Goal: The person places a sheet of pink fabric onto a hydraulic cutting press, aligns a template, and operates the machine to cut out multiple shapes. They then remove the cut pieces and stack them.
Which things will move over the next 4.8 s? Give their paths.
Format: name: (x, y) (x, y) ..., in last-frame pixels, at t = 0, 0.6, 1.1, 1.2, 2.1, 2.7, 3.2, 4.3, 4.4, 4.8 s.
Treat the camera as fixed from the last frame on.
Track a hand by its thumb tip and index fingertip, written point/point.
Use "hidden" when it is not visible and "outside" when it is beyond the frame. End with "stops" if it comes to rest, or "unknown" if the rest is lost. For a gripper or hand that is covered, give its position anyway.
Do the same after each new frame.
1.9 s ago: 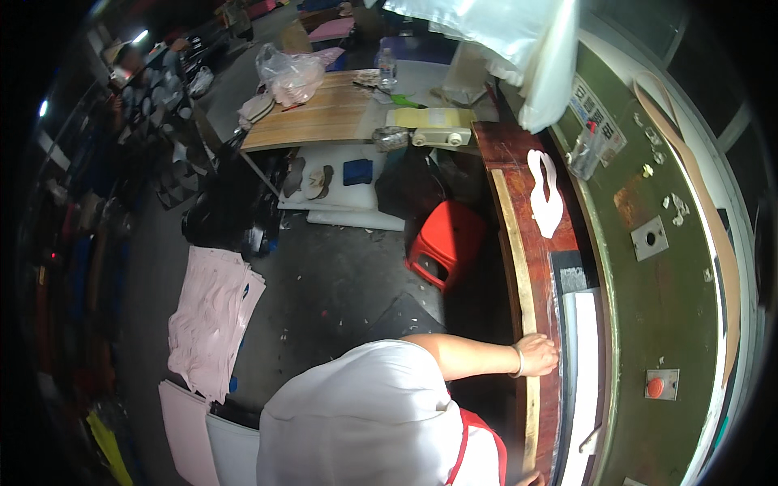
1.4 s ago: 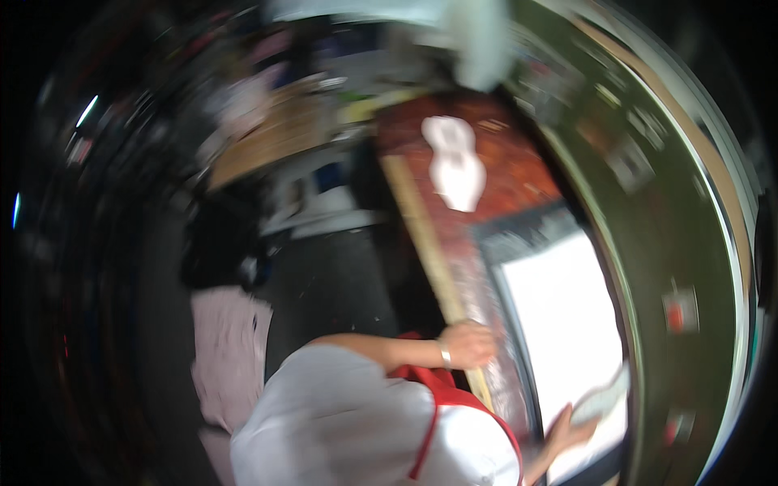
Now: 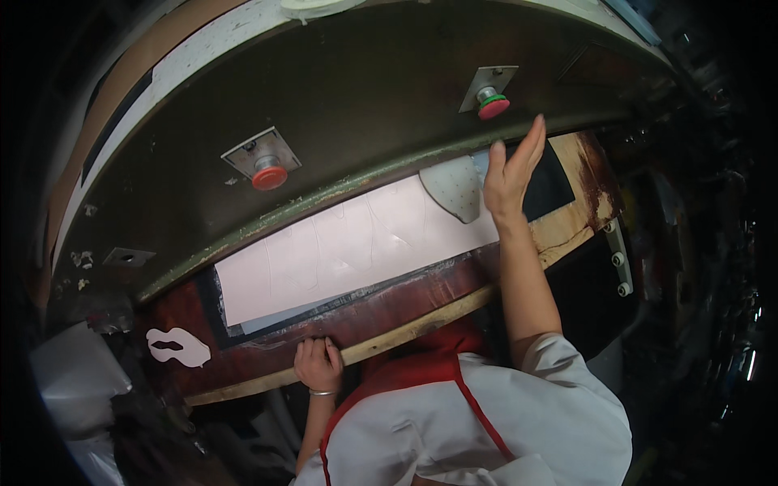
pink fabric sheet: (353, 243) (353, 243) (353, 243) (353, 243) (261, 144) (303, 116) (346, 78) (307, 113) (316, 115) (315, 128)
wooden sliding press table: (365, 313) (334, 246) (221, 178) (221, 182) (294, 267) stops
bunch of pink cut pieces: hidden hidden hidden hidden hidden hidden hidden (351, 113) (318, 77) (249, 73)
left hand: (327, 341)/(325, 347) (293, 266)/(292, 266) (278, 155)/(276, 161) (281, 163)/(280, 167) (321, 161)/(298, 143) (326, 148)/(316, 123) (392, 107)/(398, 92) (354, 97)/(342, 114) (267, 68)/(281, 82) (283, 100)/(286, 89)
right hand: (488, 144)/(537, 119) (439, 182)/(455, 159) (391, 97)/(402, 94) (396, 86)/(407, 79) (423, 73)/(430, 57) (434, 127)/(444, 104) (421, 124)/(418, 97) (394, 138)/(379, 132) (400, 140)/(386, 135) (367, 171)/(359, 165)

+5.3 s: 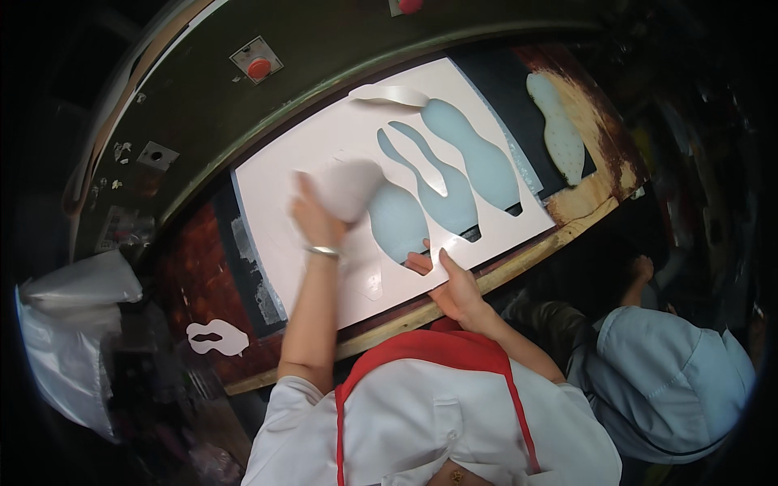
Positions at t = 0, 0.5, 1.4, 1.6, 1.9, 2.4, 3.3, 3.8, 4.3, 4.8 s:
pink fabric sheet: (383, 194) (366, 203) (356, 239) (354, 242) (368, 233) (392, 195) (372, 231) (371, 240) (333, 247) (328, 250)
sole-shaped cutting die: (558, 128) (558, 128) (558, 128) (558, 128) (558, 128) (558, 128) (558, 128) (564, 131) (367, 204) (260, 269)
bunch of pink cut pieces: (344, 188) (339, 245) (304, 282) (301, 287) (228, 267) (119, 372) (220, 372) stops
left hand: (302, 171)/(315, 186) (375, 281)/(379, 267) (342, 310)/(340, 297) (340, 323)/(329, 299) (198, 278)/(207, 267) (103, 398)/(104, 393) (297, 281)/(274, 259) (337, 300)/(314, 275) (309, 310)/(285, 296) (311, 319)/(283, 303)
right hand: (443, 249)/(423, 242) (404, 296)/(394, 269) (371, 330)/(361, 312) (357, 321)/(343, 304) (373, 317)/(365, 308) (518, 270)/(503, 266) (577, 241)/(572, 251) (571, 180)/(583, 141) (449, 266)/(461, 192) (317, 309)/(298, 264)

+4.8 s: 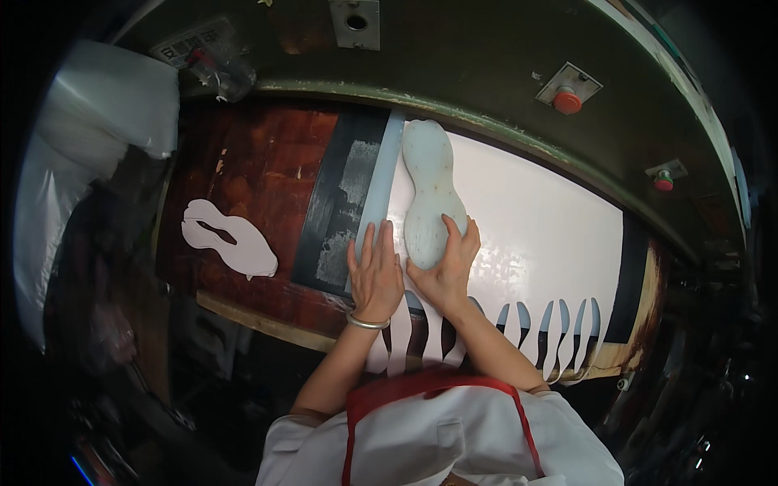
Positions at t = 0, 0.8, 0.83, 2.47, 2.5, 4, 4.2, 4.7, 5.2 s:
pink fabric sheet: (511, 243) (496, 88) (490, 76) (576, 139) (576, 139) (559, 117) (553, 129) (537, 168) (550, 170)
sole-shaped cutting die: (432, 194) hidden hidden (509, 123) (507, 124) (487, 114) (487, 114) (549, 129) (556, 136)
wooden sliding press table: (413, 328) (387, 80) (381, 68) (491, 243) (492, 242) (527, 166) (511, 198) (498, 268) (512, 249)
left hand: (394, 260)/(385, 226) (427, 90)/(417, 101) (423, 78)/(414, 89) (423, 234)/(413, 247) (423, 233)/(413, 246) (413, 153)/(415, 171) (421, 180)/(408, 195) (416, 250)/(404, 255) (424, 228)/(412, 235)
right hand: (414, 258)/(450, 215) (612, 96)/(620, 98) (607, 88)/(614, 91) (527, 169)/(546, 119) (524, 171)/(544, 121) (659, 156)/(660, 159) (586, 120)/(597, 97) (586, 178)/(599, 124) (579, 169)/(606, 120)

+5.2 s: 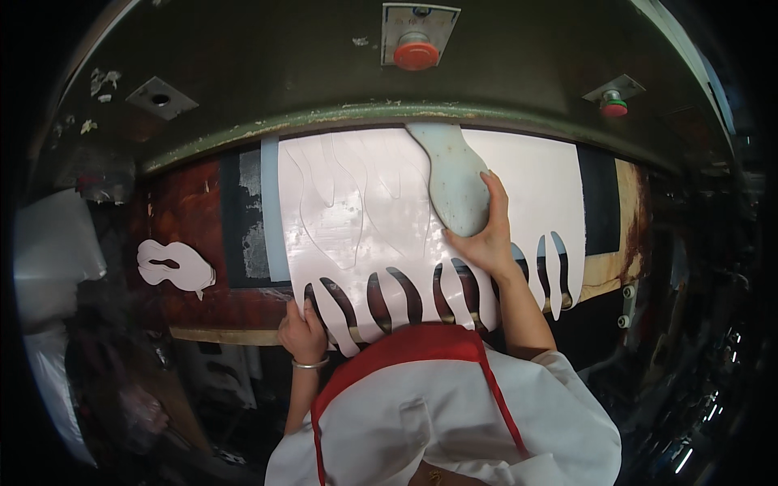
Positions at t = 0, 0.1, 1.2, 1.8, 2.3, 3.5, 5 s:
pink fabric sheet: (423, 231) (432, 224) (438, 165) (412, 239) (443, 265) (365, 83) (340, 7)
sole-shaped cutting die: (453, 174) (463, 167) (435, 130) (432, 187) (513, 205) hidden outside
wooden sliding press table: (389, 304) (396, 286) (426, 192) (431, 325) (443, 360) (271, 125) (339, 10)
left hand: (308, 300)/(303, 304) (309, 287)/(303, 292) (272, 230)/(279, 247) (300, 339)/(297, 334) (314, 369)/(310, 360) (259, 125)/(260, 134) (231, 38)/(231, 48)
right hand: (454, 227)/(487, 172) (477, 199)/(527, 139) (591, 169)/(589, 179) (456, 259)/(473, 203) (518, 273)/(554, 224) (542, 66)/(549, 73) outside

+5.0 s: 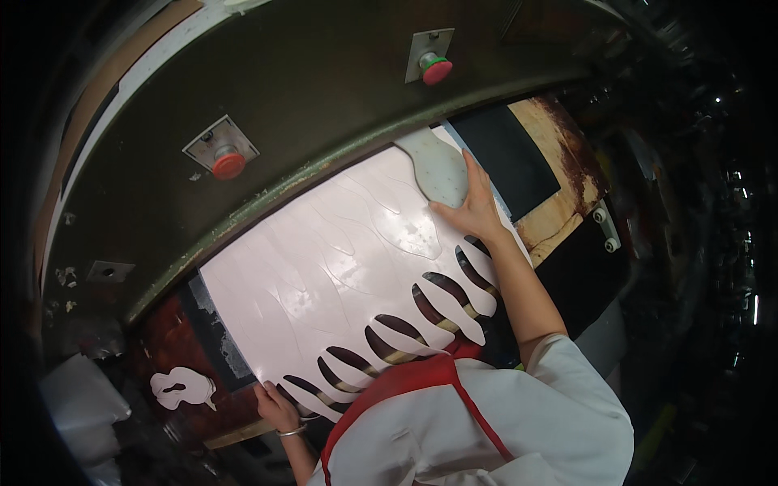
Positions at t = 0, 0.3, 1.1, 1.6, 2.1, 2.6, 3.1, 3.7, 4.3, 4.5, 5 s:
pink fabric sheet: (353, 267) (351, 283) (409, 349) (425, 373) (453, 387) (454, 397) (439, 412) (429, 407) (424, 424) (423, 422) (416, 454)
sole-shaped cutting die: (435, 165) (441, 215) (441, 215) (470, 278) (572, 304) (585, 332) stops
wooden sliding press table: (383, 340) (376, 319) (414, 279) (437, 289) (440, 419) stops
bunch of pink cut pieces: hidden hidden hidden hidden hidden (382, 419) (420, 422) (439, 455) outside (403, 481) outside
left hand: (264, 388)/(268, 391) (260, 383)/(264, 384) (283, 417)/(276, 409) (295, 441)/(290, 433) (509, 404)/(508, 383) (414, 426)/(384, 399) (423, 428)/(408, 403) (469, 464)/(465, 444) outside/(415, 483) outside/(429, 482) outside
right hand: (437, 207)/(469, 153) (452, 147)/(526, 114) (510, 277)/(513, 273) (489, 345)/(511, 305) (564, 348)/(585, 318) (540, 398)/(545, 390) (531, 393)/(530, 407) (488, 426)/(489, 445) (451, 466)/(459, 479) (452, 455)/(462, 477) outside

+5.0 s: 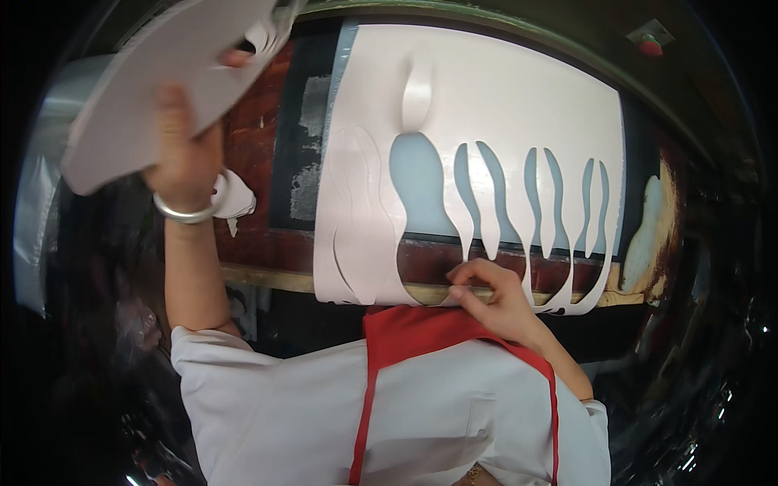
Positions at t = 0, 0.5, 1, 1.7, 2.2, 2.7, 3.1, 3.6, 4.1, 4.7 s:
pink fabric sheet: (474, 164) (458, 153) (441, 150) (450, 142) (477, 157) (483, 179) (498, 172) (489, 201) (470, 242) (513, 249)
sole-shaped cutting die: (642, 234) (642, 234) (642, 234) (642, 234) (640, 238) (646, 236) (435, 133) (397, 150) (434, 192) (434, 192)
wooden sliding press table: (432, 261) (432, 261) (432, 261) (432, 261) (432, 261) (432, 261) (432, 261) (432, 261) (425, 341) (444, 316)
bunch of pink cut pieces: (170, 91) (346, 227) (81, 187) (178, 209) stops
left hand: (187, 110)/(217, 62) (347, 290)/(375, 262) (60, 219)/(62, 196) (230, 223)/(220, 185) (362, 146)/(348, 111) (366, 191)/(355, 155) (360, 187)/(338, 152) (344, 190)/(336, 157) (298, 268)/(296, 286) (311, 282)/(310, 306)
right hand: (451, 290)/(456, 284) (401, 287)/(401, 291) (474, 281)/(469, 268) (527, 260)/(524, 252) (618, 269)/(643, 264) (621, 271)/(646, 254) (449, 224)/(477, 159) (439, 184)/(474, 132) (619, 121)/(659, 133) (633, 260)/(629, 267)

